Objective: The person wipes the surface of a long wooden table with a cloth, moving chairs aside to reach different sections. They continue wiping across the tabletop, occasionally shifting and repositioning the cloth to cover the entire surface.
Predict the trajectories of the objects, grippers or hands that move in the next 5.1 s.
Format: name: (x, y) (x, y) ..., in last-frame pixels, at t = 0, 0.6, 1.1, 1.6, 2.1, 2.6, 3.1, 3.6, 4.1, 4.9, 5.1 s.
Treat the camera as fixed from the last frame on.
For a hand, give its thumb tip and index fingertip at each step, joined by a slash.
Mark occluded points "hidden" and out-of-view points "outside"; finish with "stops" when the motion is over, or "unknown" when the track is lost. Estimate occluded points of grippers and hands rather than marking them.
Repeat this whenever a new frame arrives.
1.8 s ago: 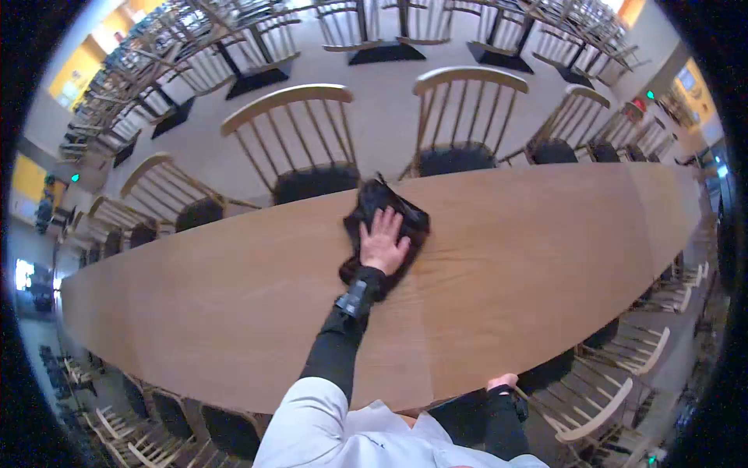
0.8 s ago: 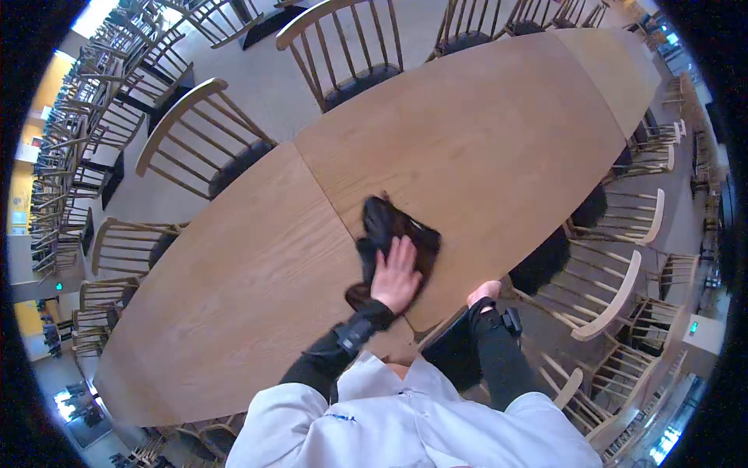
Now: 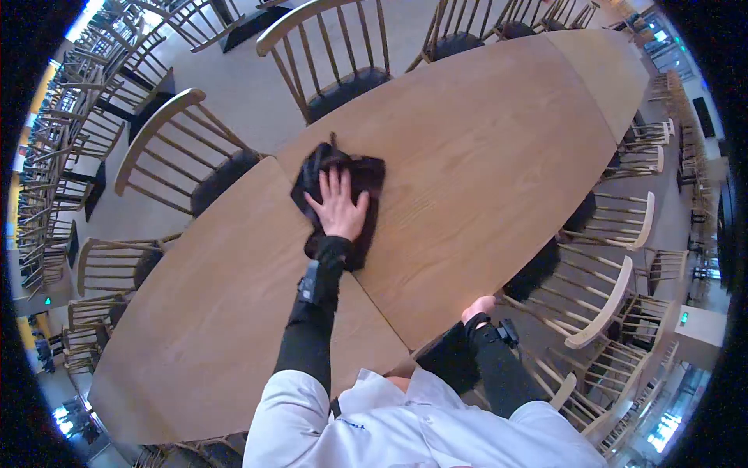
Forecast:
dark brown cloth: (340, 199) (316, 163) (421, 270) (441, 289) (451, 283) (460, 278) (499, 226) (364, 229) (337, 167) (460, 157) (505, 211)
wooden chair with black seat: (561, 283) (561, 283) (561, 283) (561, 283) (560, 283) (560, 303) (597, 276) stops
left hand: (365, 194)/(343, 172) (338, 150)/(316, 133) (440, 292)/(435, 263) (455, 315)/(457, 289) unknown
right hand: (488, 295)/(480, 289) (490, 299)/(478, 291) (487, 302)/(479, 300) (545, 288)/(554, 280) (590, 316)/(591, 319) (588, 344)/(591, 343) (576, 275)/(585, 272) (561, 210)/(548, 213) (557, 216)/(550, 222) (555, 217)/(548, 225) (560, 210)/(550, 217)

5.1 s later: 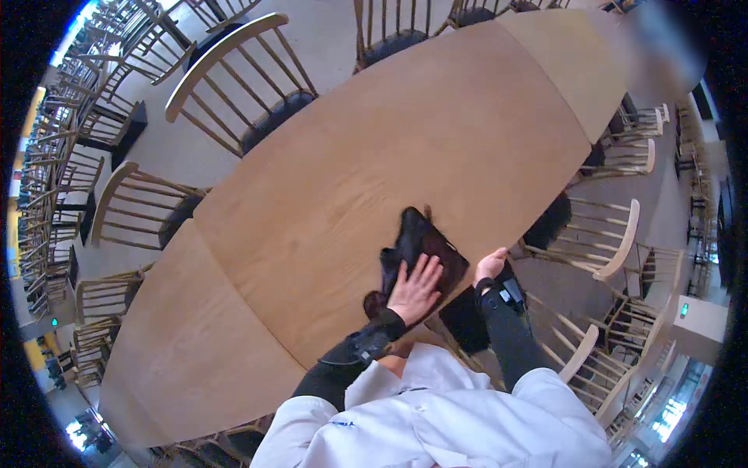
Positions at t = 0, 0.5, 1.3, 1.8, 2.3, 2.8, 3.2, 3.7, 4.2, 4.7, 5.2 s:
dark brown cloth: (418, 264) (398, 227) (327, 121) (468, 215) (477, 229) (490, 192) (498, 164) (475, 154) (376, 81) (420, 72) (522, 155)
left hand: (438, 295)/(440, 267) (415, 251)/(413, 224) (340, 116)/(321, 100) (481, 242)/(483, 215) (494, 258)/(498, 231) unknown
right hand: (505, 247)/(497, 251) (532, 232)/(523, 232) (532, 221)/(526, 225) (531, 219)/(524, 223) (534, 215)/(526, 223) (532, 215)/(523, 222) (532, 216)/(523, 217) (558, 198)/(546, 196) (556, 197)/(546, 200) (555, 197)/(544, 201) (547, 202)/(536, 203)

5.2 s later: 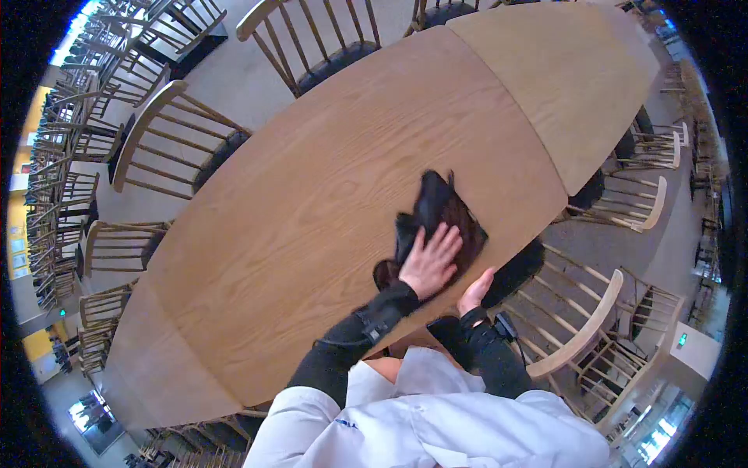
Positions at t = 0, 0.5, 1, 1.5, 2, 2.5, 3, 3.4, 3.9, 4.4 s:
dark brown cloth: (435, 234) (427, 289) (433, 282) (537, 201) (481, 227) (353, 130) (338, 98) (399, 114) (400, 144) (400, 144)
left hand: (455, 269)/(459, 239) (441, 324)/(450, 300) (319, 270)/(308, 246) (295, 241)/(274, 223) unknown
right hand: (491, 269)/(483, 264) (484, 282)/(498, 274) (410, 273)/(428, 251) (528, 181)/(541, 166) (453, 230)/(463, 201) (333, 144)/(323, 126) (315, 87)/(314, 71) (387, 113)/(383, 92) (318, 92)/(318, 90) (314, 91)/(322, 90)

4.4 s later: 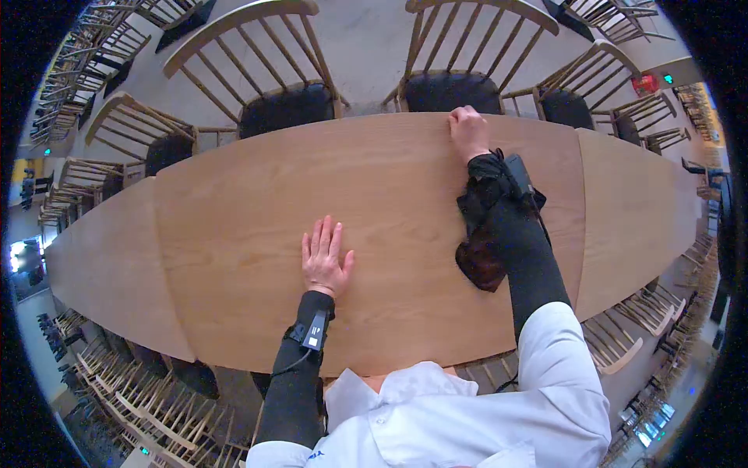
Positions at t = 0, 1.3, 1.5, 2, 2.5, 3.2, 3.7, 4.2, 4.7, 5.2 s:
dark brown cloth: (496, 225) (501, 218) (463, 236) (432, 225) (432, 225) (462, 137) (562, 146) (497, 165) (407, 289) (442, 278)
right hand: (446, 115)/(453, 119) (464, 242)/(477, 208) (442, 274)/(433, 249) (492, 144)/(492, 143) (471, 166)/(476, 142) (463, 144)/(458, 126) (558, 130)/(564, 118) (483, 177)/(488, 156) (401, 325)/(395, 306) (434, 298)/(435, 277)

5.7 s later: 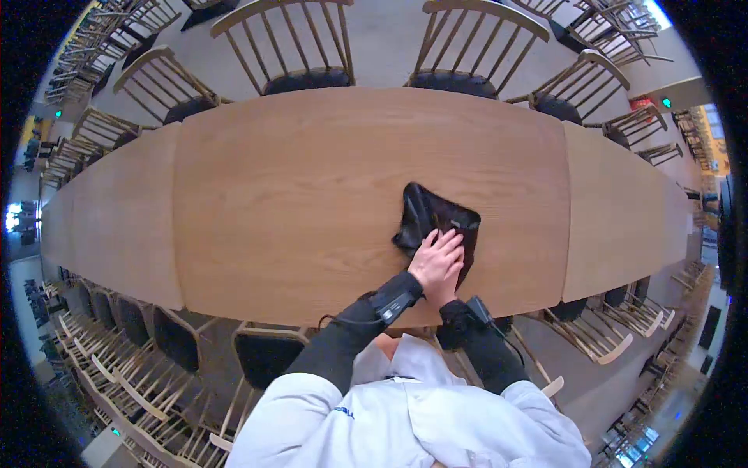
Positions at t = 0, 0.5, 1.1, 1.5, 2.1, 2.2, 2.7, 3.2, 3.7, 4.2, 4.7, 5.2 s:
dark brown cloth: (436, 232) (341, 228) (359, 231) (418, 268) (427, 259) (448, 266) (515, 249) (531, 248) (497, 197) (498, 189) (522, 100) (541, 144)
wooden chair with black seat: (514, 351) (514, 351) (514, 351) (514, 351) (495, 362) (495, 362) (488, 360) (483, 372) (494, 347) stops
left hand: (459, 264)/(464, 246) (355, 234)/(350, 210) (376, 248)/(376, 226) (433, 306)/(448, 276) (442, 274)/(451, 245) (465, 285)/(475, 259) (524, 278)/(537, 263) (541, 263)/(554, 251) (510, 212)/(520, 191) (457, 194)/(464, 187) (474, 216)/(481, 209) (506, 232)/(509, 228)
right hand: (428, 260)/(437, 240) (341, 255)/(330, 228) (353, 264)/(352, 240) (499, 358)/(517, 351) (512, 406)/(507, 405) (509, 406)/(506, 405) (505, 413)/(502, 412) (494, 427)/(491, 427) (551, 365)/(568, 365) (476, 193)/(491, 174) (511, 100)/(517, 87) (538, 152)/(539, 135)

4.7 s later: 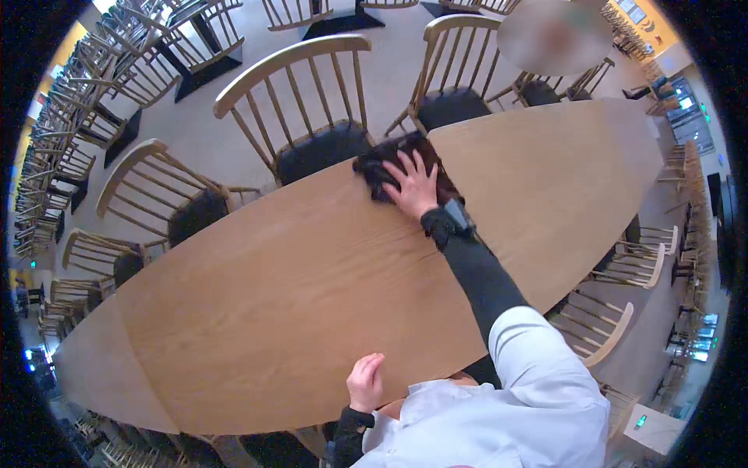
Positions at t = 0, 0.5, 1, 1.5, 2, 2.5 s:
dark brown cloth: (404, 171) (449, 217) (510, 310) (457, 156) (466, 164) (514, 289)
left hand: (378, 366)/(381, 358) (419, 368)/(422, 362) (438, 384)/(441, 377) (457, 339)/(461, 331) (464, 343)/(466, 337) (437, 384)/(440, 379)
right hand: (386, 186)/(387, 164) (442, 236)/(436, 215) (507, 323)/(508, 308) (452, 163)/(447, 145) (462, 182)/(454, 162) (522, 300)/(528, 281)

